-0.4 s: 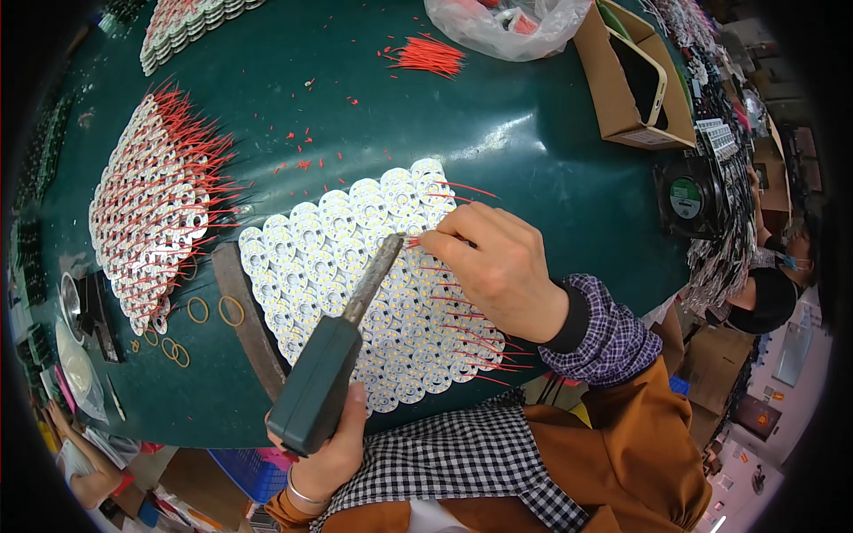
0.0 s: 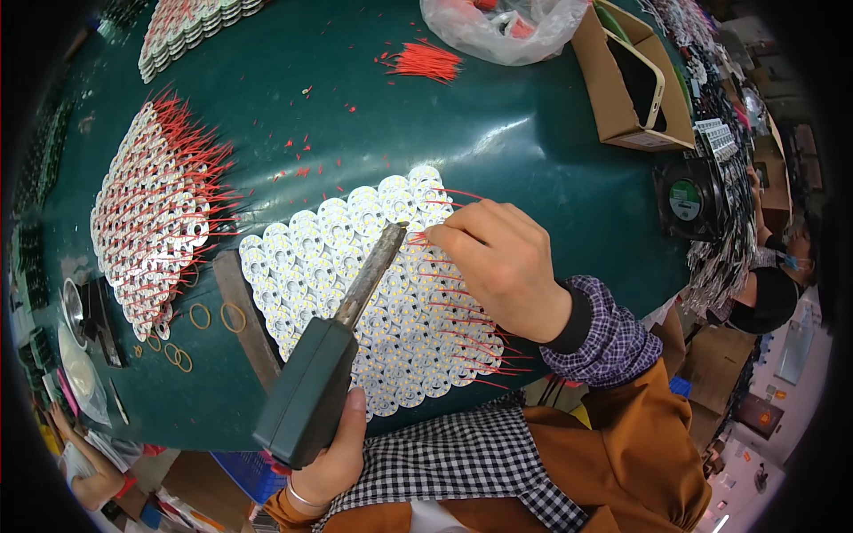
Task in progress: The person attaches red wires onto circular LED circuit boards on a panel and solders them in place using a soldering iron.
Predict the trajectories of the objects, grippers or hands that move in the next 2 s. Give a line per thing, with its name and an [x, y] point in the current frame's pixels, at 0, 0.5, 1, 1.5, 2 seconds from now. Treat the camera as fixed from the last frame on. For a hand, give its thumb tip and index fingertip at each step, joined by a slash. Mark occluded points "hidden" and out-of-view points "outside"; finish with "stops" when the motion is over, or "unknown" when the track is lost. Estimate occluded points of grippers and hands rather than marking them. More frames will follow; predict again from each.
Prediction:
dark green soldering gun: [317, 368] [333, 351] [279, 376] [312, 338] [320, 337]
short red wires: [420, 236] [421, 233] [419, 233] [399, 216] [401, 216]
left hand: [350, 401]/[322, 365] [360, 388]/[346, 361] [325, 404]/[285, 366] [341, 374]/[317, 341] [354, 371]/[336, 356]
right hand: [450, 250]/[439, 236] [448, 248]/[438, 235] [450, 244]/[438, 232] [432, 230]/[417, 216] [434, 228]/[418, 216]

